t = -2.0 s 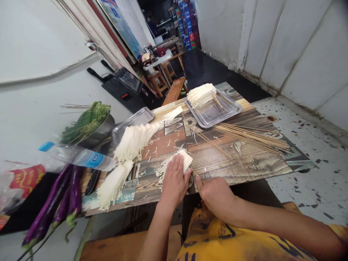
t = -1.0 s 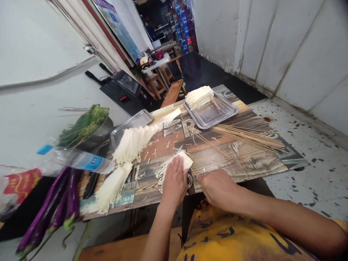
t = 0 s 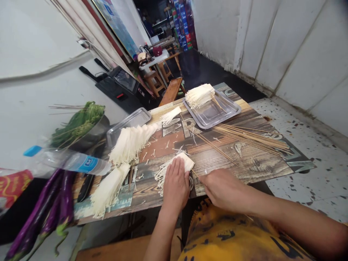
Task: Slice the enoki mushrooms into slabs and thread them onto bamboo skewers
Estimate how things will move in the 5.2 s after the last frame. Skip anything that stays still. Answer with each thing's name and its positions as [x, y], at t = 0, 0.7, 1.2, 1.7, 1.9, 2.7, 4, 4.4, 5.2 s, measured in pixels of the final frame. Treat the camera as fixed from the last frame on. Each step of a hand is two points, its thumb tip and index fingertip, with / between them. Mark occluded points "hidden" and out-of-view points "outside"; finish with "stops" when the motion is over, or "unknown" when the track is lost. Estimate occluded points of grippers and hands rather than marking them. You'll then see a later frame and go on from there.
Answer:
enoki mushroom slab: [179, 165] [178, 164] [180, 164] [181, 163] [181, 163] [156, 134] hidden [192, 77] [199, 89]
bamboo skewer: [196, 175] [193, 173] [193, 172] [193, 171] [191, 167] [171, 153] hidden [203, 73] hidden
left hand: [187, 172]/[184, 160] [187, 172]/[184, 159] [188, 172]/[179, 156] [188, 170]/[181, 156] [187, 170]/[181, 156] [162, 171]/[148, 159] [169, 171]/[161, 161] stops
right hand: [208, 186]/[207, 189] [206, 187]/[200, 182] [206, 185]/[200, 179] [203, 183]/[197, 174] [199, 177]/[194, 171] [184, 166]/[175, 157] unknown

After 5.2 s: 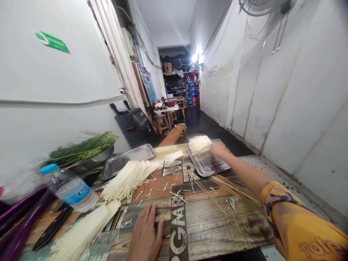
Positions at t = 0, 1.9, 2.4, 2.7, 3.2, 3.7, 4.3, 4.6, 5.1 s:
enoki mushroom slab: [84, 229] [97, 220] [93, 217] [64, 216] [123, 233] [171, 220] [177, 206] stops
bamboo skewer: hidden hidden hidden hidden [232, 215] [211, 235] [206, 236] [207, 237] [206, 235]
left hand: [160, 220]/[156, 205] [104, 213]/[105, 209] [86, 213]/[91, 206] [52, 214]/[59, 203] [130, 219]/[134, 218] [182, 202]/[182, 190] [187, 216]/[180, 193] [183, 215]/[179, 195] [182, 214]/[180, 195]

